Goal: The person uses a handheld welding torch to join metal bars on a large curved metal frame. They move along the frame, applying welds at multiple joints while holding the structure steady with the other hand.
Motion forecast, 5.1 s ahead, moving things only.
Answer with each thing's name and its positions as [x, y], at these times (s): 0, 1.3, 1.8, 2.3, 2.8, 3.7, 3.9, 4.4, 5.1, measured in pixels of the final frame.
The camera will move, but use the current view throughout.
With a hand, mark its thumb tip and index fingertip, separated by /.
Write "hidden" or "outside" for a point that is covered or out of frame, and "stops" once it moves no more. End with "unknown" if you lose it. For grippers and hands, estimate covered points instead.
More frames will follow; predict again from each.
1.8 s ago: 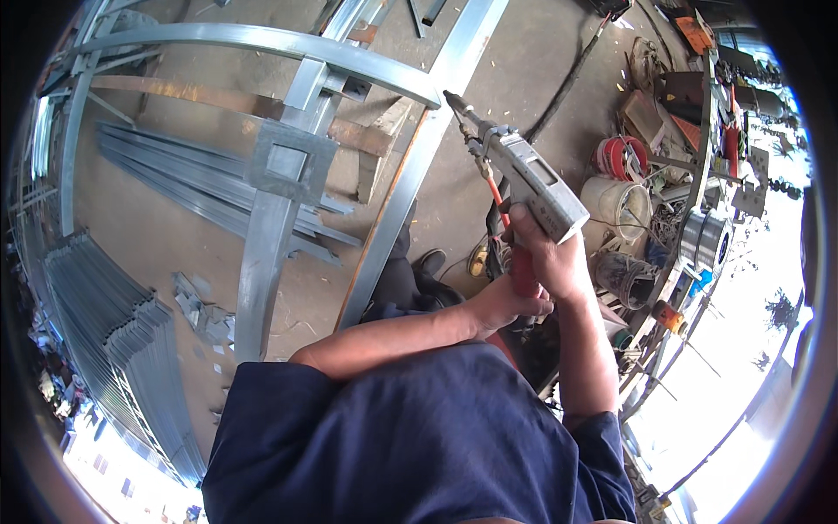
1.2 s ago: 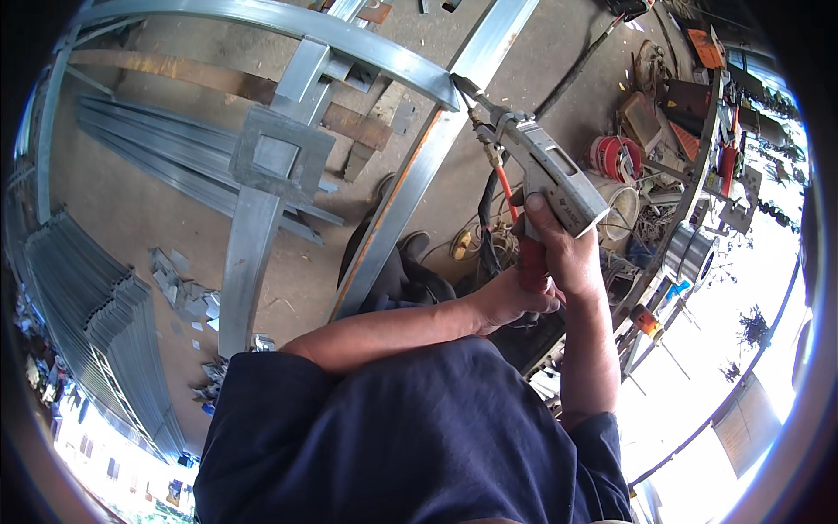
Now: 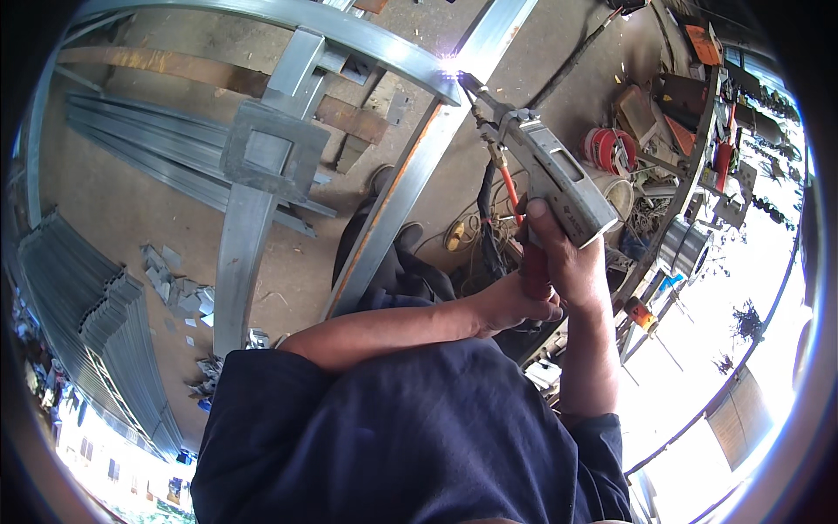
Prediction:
silver handheld welding torch with red-taped grip: [549, 168] [546, 181] [544, 188] [544, 194] [545, 201] [538, 199] [532, 202] stops
left hand: [559, 318]/[562, 296] [553, 321]/[554, 308] [551, 326]/[554, 307] [549, 329]/[550, 317] [549, 333]/[548, 319] [543, 335]/[552, 307] [540, 335]/[554, 304] [540, 339]/[558, 307] [539, 339]/[552, 309]
right hand: [525, 208]/[529, 201] [523, 218]/[528, 206] [523, 224]/[526, 214] [523, 231]/[526, 218] [523, 238]/[527, 227] [516, 241]/[528, 211] [508, 245]/[527, 203] [503, 247]/[530, 200] [509, 249]/[532, 208]

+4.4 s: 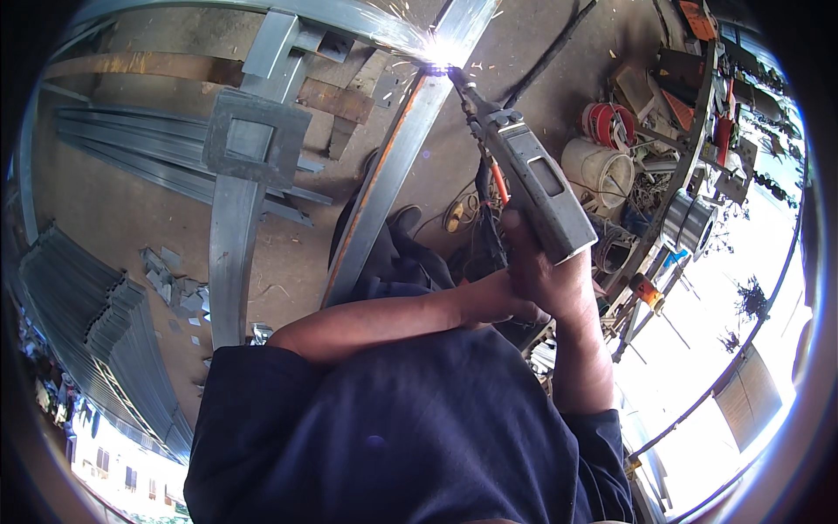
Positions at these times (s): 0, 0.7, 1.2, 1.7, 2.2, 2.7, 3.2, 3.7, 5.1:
silver handheld welding torch with red-taped grip: [528, 177] [531, 179] [532, 184] [532, 187] [532, 186] [533, 188] [533, 189] [534, 191] [642, 166]
left hand: [545, 320]/[562, 285] [543, 319]/[556, 288] [543, 322]/[555, 297] [544, 325]/[555, 298] [548, 324]/[556, 298] [547, 324]/[556, 297] [545, 327]/[557, 294] [543, 327]/[557, 299] [612, 285]/[621, 247]
right hand: [500, 223]/[527, 172] [507, 224]/[530, 180] [510, 227]/[530, 190] [511, 227]/[527, 197] [513, 227]/[525, 205] [515, 227]/[523, 214] [516, 226]/[519, 223] [513, 233]/[524, 214] [649, 241]/[626, 180]

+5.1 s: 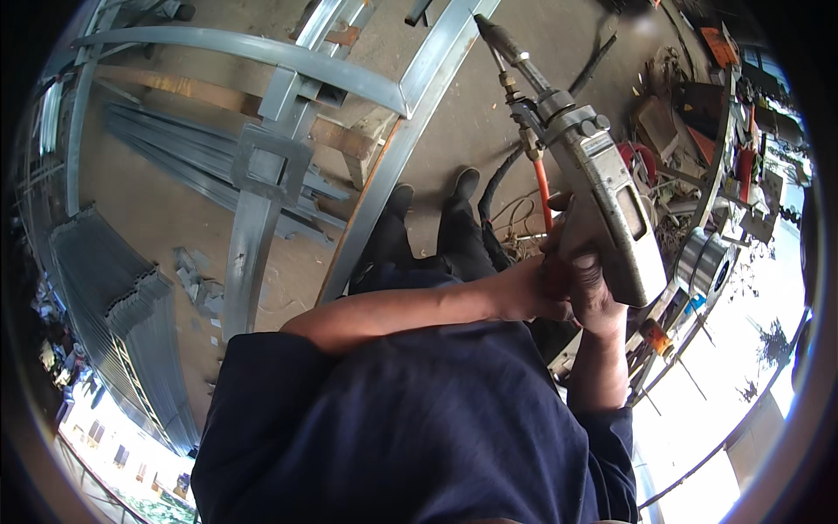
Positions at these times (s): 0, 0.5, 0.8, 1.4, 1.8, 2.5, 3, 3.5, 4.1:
silver handheld welding torch with red-taped grip: [596, 190] hidden hidden hidden hidden hidden outside outside outside
left hand: [574, 317]/[590, 280] [619, 202]/[614, 148] [585, 128]/[571, 111] [555, 22]/[535, 18] outside outside outside/[270, 21] outside/[285, 20] outside/[399, 1]

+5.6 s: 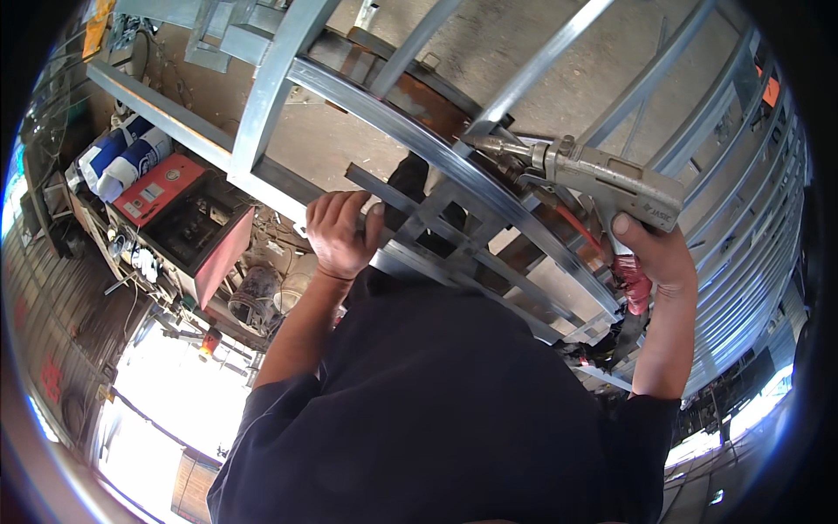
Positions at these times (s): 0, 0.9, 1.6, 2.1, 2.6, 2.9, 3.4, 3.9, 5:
silver handheld welding torch with red-taped grip: [602, 181] [598, 192] [601, 197] [627, 213] [627, 246] [626, 248] [625, 247] [626, 248] [641, 278]
left hand: [376, 204]/[367, 194] [373, 198]/[363, 191] [371, 197]/[363, 190] [370, 197]/[360, 190] [365, 192]/[355, 185] [362, 191]/[354, 184] [361, 190]/[352, 184] [360, 189]/[350, 183] [350, 175]/[340, 168]
right hand: [611, 217]/[601, 185] [602, 231]/[590, 195] [604, 235]/[593, 200] [636, 254]/[626, 218] [631, 282]/[621, 251] [630, 281]/[619, 248] [627, 281]/[616, 247] [630, 283]/[620, 246] [640, 308]/[634, 284]

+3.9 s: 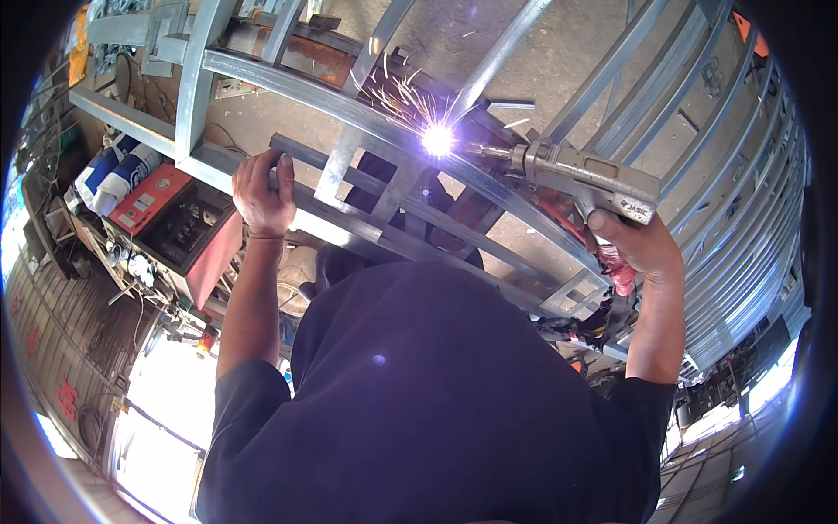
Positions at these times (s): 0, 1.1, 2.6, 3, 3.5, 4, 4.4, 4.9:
silver handheld welding torch with red-taped grip: [584, 177] [621, 220] [621, 222] [623, 227] [607, 238] [416, 236] [393, 226] [391, 222]
left hand: [286, 156]/[280, 152] [277, 145]/[271, 141] [274, 143]/[266, 138] [276, 142]/[268, 138] [281, 141]/[273, 137] [295, 139]/[289, 135] [300, 137]/[295, 134] [305, 138]/[300, 135]
right hand: [591, 216]/[581, 179] [623, 257]/[615, 230] [624, 257]/[612, 226] [624, 260]/[616, 230] [594, 289]/[599, 248] [423, 273]/[427, 218] [411, 258]/[396, 217] [413, 257]/[393, 214]

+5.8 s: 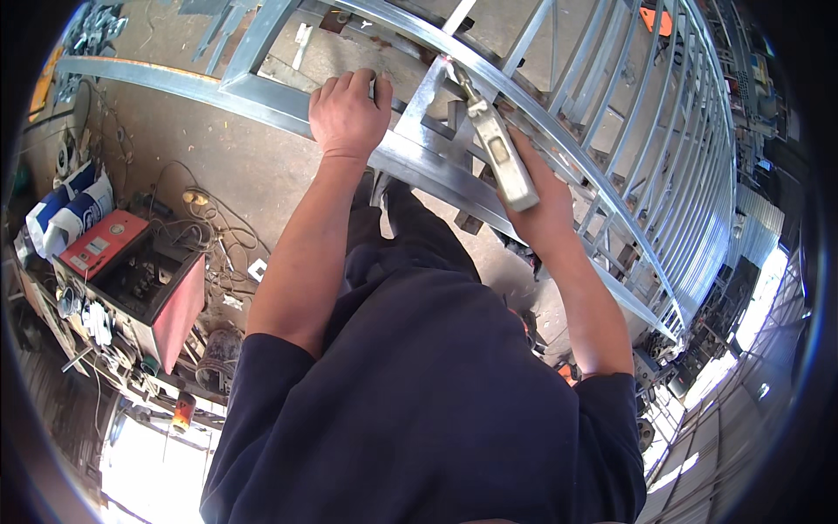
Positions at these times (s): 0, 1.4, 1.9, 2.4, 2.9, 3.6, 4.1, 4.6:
silver handheld welding torch with red-taped grip: [498, 149] [524, 174] [527, 176] [552, 167] [501, 122] [497, 129] [501, 129] [521, 135]
left hand: [383, 77]/[369, 79] [381, 76]/[367, 76] [379, 76]/[366, 75] [309, 84]/[262, 89] [269, 108]/[254, 123] stops
right hand: [501, 190]/[513, 131] [526, 206]/[537, 156] [528, 210]/[543, 159] [560, 211]/[560, 158] [522, 162]/[500, 141] [514, 166]/[492, 149] [517, 168]/[494, 147] [540, 175]/[521, 154]

